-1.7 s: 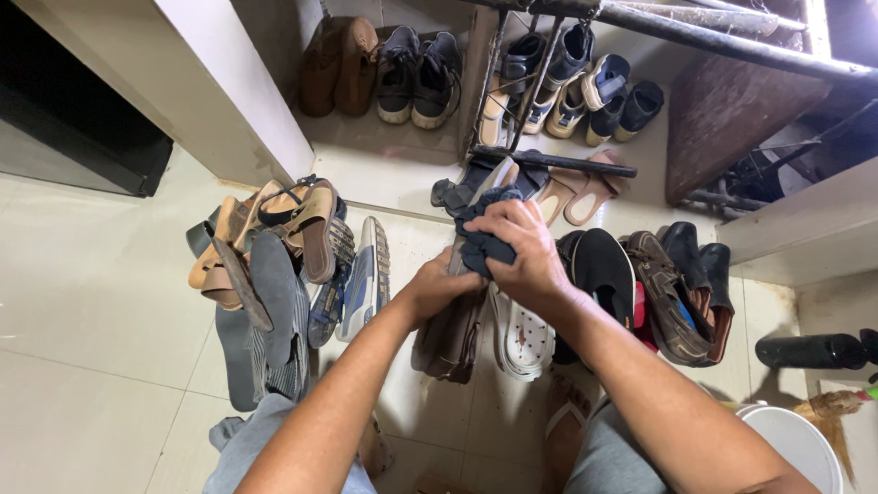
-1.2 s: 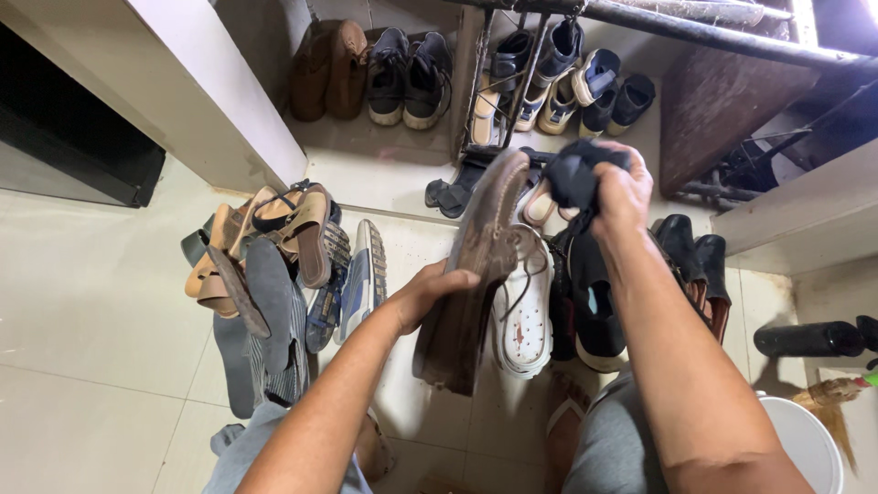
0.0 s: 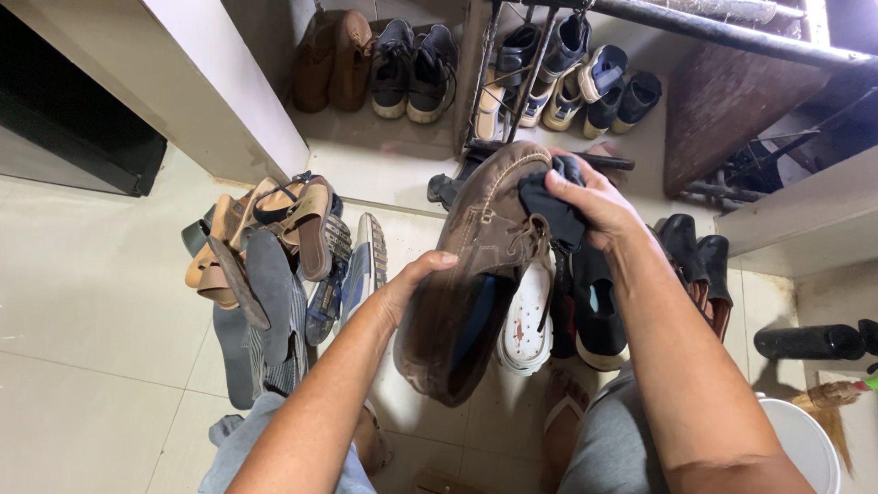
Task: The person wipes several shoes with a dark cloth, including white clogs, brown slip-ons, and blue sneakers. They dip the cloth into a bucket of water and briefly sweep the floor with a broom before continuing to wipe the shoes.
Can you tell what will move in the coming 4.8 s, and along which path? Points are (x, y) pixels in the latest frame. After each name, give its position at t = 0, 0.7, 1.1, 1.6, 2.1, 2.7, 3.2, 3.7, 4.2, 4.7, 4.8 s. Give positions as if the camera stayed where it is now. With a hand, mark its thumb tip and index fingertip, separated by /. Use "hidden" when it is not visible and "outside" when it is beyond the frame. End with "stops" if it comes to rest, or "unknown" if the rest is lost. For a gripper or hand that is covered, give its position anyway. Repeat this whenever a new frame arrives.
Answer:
brown leather boat shoe: (476, 261) (488, 222) (456, 215) (437, 234) (410, 241) (402, 237) (404, 276) (404, 283) stops
dark cloth: (553, 206) (544, 211) (531, 217) (515, 224) (502, 190) (515, 195) (471, 242) (464, 246) (449, 256) stops
left hand: (446, 258)/(472, 266) (448, 241)/(451, 262) (439, 220)/(440, 243) (430, 216)/(466, 213) (425, 215)/(463, 213) (440, 217)/(456, 208) (486, 261)/(492, 249) (475, 257)/(472, 230) (467, 253)/(465, 228) (461, 250)/(463, 228) (457, 251)/(460, 228)
right hand: (550, 179)/(544, 155) (536, 184)/(557, 180) (524, 185)/(539, 178) (504, 193)/(515, 185) (497, 206)/(517, 152) (539, 202)/(527, 172) (486, 251)/(471, 221) (487, 257)/(468, 240) (469, 276)/(448, 261) stops

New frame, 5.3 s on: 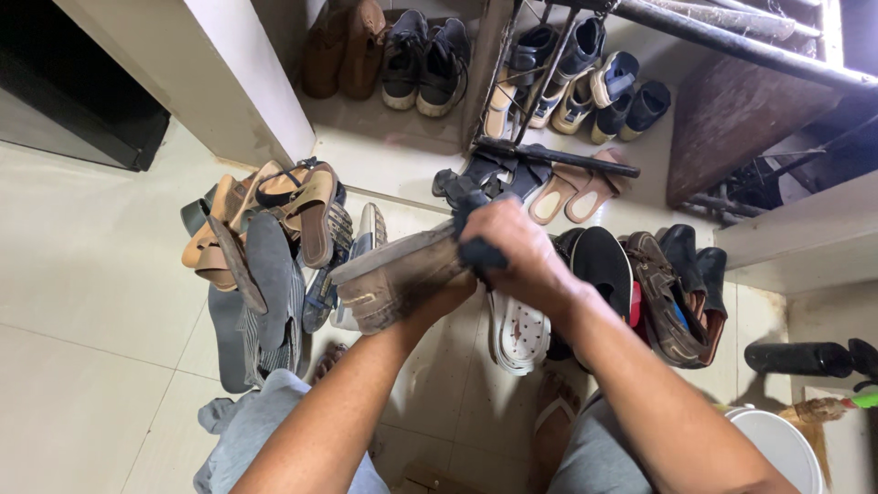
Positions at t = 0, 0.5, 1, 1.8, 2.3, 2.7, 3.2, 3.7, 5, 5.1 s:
brown leather boat shoe: (407, 274) (417, 241) (429, 225) (431, 217) (415, 185) (444, 207) (400, 174) (485, 205) (455, 241) (451, 243)
dark cloth: (475, 240) (533, 187) (520, 228) (546, 164) (526, 220) (520, 232) (461, 296) (539, 239) (477, 203) (478, 202)
left hand: (471, 248)/(473, 222) (472, 219)/(487, 238) (436, 195)/(478, 197) (422, 185)/(464, 190) (379, 166)/(419, 159) (512, 264)/(510, 213) (396, 168)/(425, 174) (486, 224)/(500, 214) (427, 208)/(425, 200) (421, 211)/(416, 199)
right hand: (490, 259)/(475, 238) (530, 188)/(552, 155) (528, 234)/(516, 203) (538, 205)/(549, 155) (535, 233)/(528, 207) (513, 205)/(510, 198) (454, 299)/(453, 279) (540, 177)/(529, 173) (479, 244)/(465, 205) (482, 249)/(465, 211)

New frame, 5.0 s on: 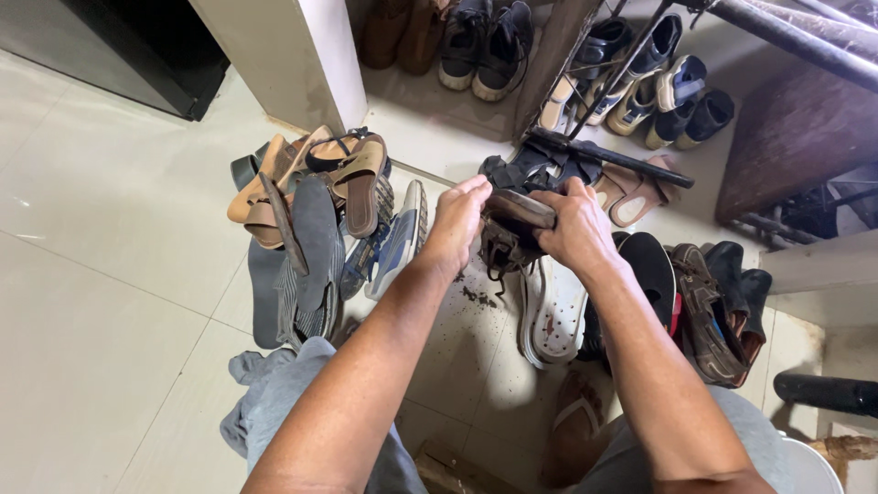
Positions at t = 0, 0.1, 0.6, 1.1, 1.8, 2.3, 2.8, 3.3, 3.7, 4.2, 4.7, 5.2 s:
brown leather boat shoe: (512, 226) (507, 227) (499, 252) (494, 266) (510, 244) (503, 258) (578, 216) (583, 207) (571, 200) (491, 270) (500, 264) (503, 258)
dark cloth: (542, 189) (542, 189) hidden hidden (535, 228) (575, 244) (624, 263) (635, 272) (635, 259) (577, 245) (535, 236) (532, 229)
left hand: (488, 189)/(483, 180) (481, 190)/(474, 178) (483, 208)/(481, 177) (482, 215)/(483, 177) (478, 202)/(479, 169) (484, 195)/(485, 168) (475, 196)/(459, 181) (472, 182)/(486, 200) (461, 195)/(459, 203) (481, 196)/(453, 186) (479, 199)/(451, 191) (483, 204)/(457, 198)
right hand: (538, 233)/(528, 189) (539, 238)/(527, 196) (525, 238)/(530, 223) (517, 252)/(508, 231) (532, 264)/(524, 234) (532, 261)/(527, 233) (651, 196)/(633, 194) (689, 203)/(660, 197) (648, 178)/(643, 173) (493, 251)/(525, 246) (508, 262)/(534, 247) (522, 257)/(538, 242)

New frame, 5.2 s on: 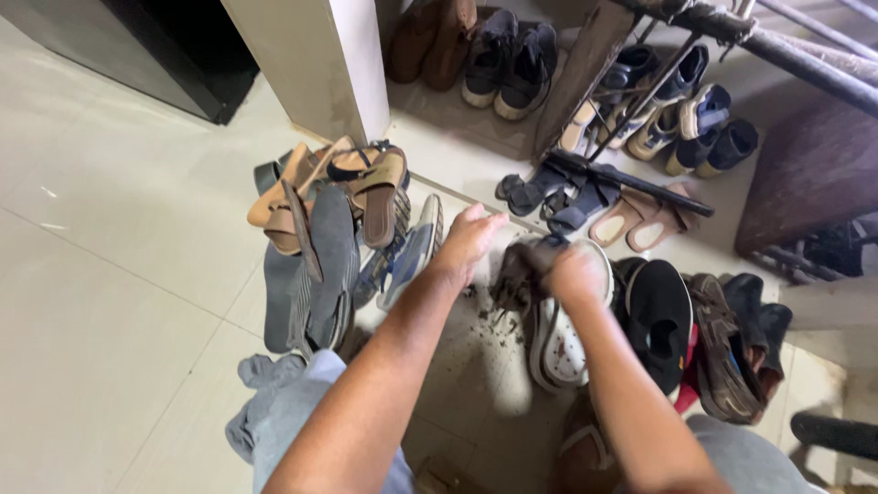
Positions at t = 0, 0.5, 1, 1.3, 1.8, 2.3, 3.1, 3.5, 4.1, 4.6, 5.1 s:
brown leather boat shoe: (519, 274) (554, 256) (544, 260) (528, 275) (542, 259) (544, 239) (535, 294) (549, 276) (531, 235) (530, 230) (534, 245)
dark cloth: (549, 247) (605, 294) (574, 264) (555, 245) (576, 283) (595, 315) (542, 334) (542, 330) (540, 313) (539, 297) (540, 294)
left hand: (504, 220)/(477, 212) (514, 254)/(521, 279) (505, 232)/(534, 246) (502, 241)/(535, 262) (495, 231)/(520, 244) (487, 221)/(502, 234) (495, 288)/(500, 303) (446, 257)/(449, 252) (436, 274)/(440, 270) (428, 279)/(432, 277) (422, 281)/(430, 278)
right hand: (537, 274)/(555, 259) (576, 262)/(595, 238) (586, 290)/(586, 233) (568, 300)/(556, 254) (580, 272)/(598, 228) (655, 244)/(605, 264) (570, 296)/(556, 297) (579, 300)/(568, 302) (536, 276)/(555, 257) (574, 256)/(565, 252) (581, 274)/(561, 267)

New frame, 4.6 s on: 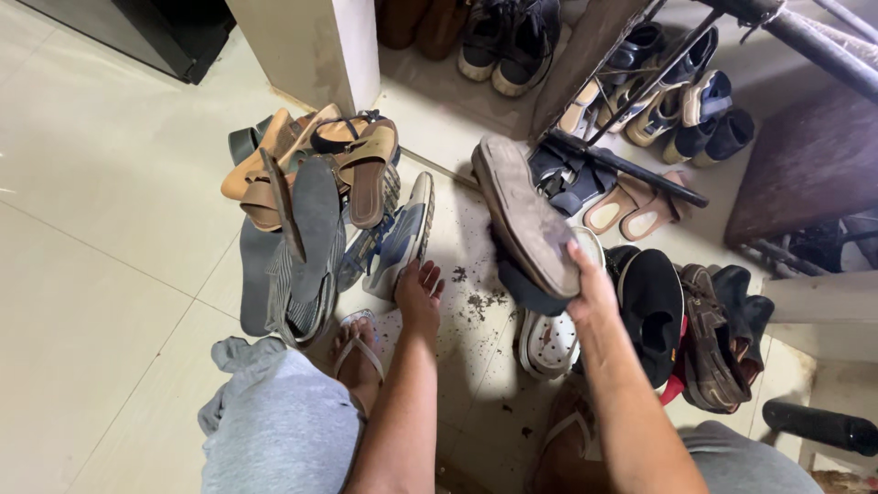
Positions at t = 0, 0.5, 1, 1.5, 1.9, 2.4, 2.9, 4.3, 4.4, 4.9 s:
brown leather boat shoe: (524, 220) (526, 235) (521, 289) (607, 325) (643, 298) (466, 182) (499, 207) (539, 233) (519, 206) (526, 198)
dark cloth: (528, 291) (529, 288) (533, 326) (658, 380) (668, 351) (683, 268) (702, 277) (577, 277) (557, 286) (592, 300)
left hand: (411, 265)/(416, 262) (405, 267)/(413, 263) (455, 259)/(450, 244) (536, 383)/(564, 252) (591, 373)/(579, 244) (421, 147)/(450, 151) (434, 149)/(497, 161) (529, 185)/(533, 215) (501, 164)/(519, 190) (515, 168)/(512, 216)
right hand: (569, 250)/(559, 246) (573, 269)/(552, 260) (560, 286)/(546, 289) (643, 284)/(626, 280) (717, 236)/(685, 246) (726, 262)/(707, 222) (767, 310)/(772, 228) (558, 301)/(542, 266) (556, 329)/(527, 288) (626, 340)/(606, 322)

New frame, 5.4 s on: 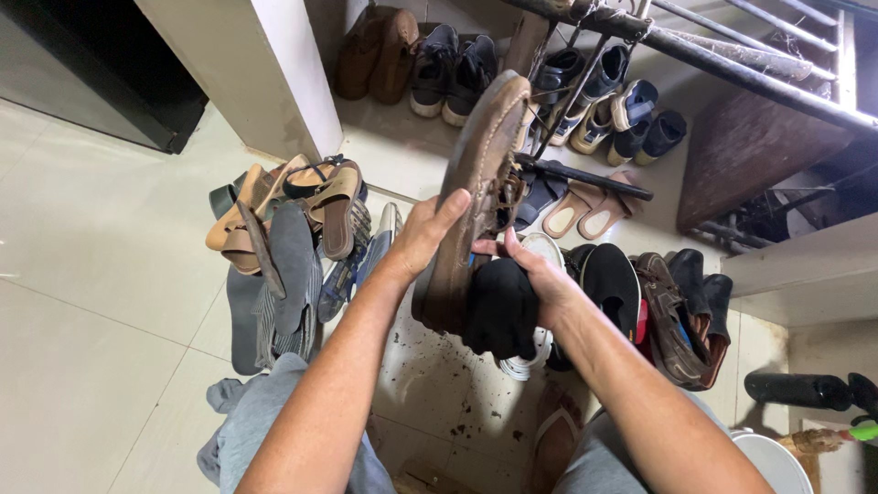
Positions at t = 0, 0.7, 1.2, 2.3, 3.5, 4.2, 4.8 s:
brown leather boat shoe: (473, 203) (472, 211) (418, 202) (482, 249) (459, 204) (500, 271) (482, 264)
dark cloth: (501, 306) (510, 290) (589, 217) (528, 250) (496, 257) (550, 202) (531, 211)
left hand: (459, 199)/(471, 209) (463, 191)/(481, 194) (364, 153)/(397, 162) (454, 182)/(504, 202) (434, 177)/(469, 190) (528, 242)/(497, 236) (506, 220)/(475, 217)
right hand: (508, 232)/(475, 250) (528, 221)/(521, 223) (636, 188)/(625, 176) (515, 281)/(492, 243) (504, 298)/(480, 279) (531, 209)/(561, 177) (525, 206)/(535, 181)

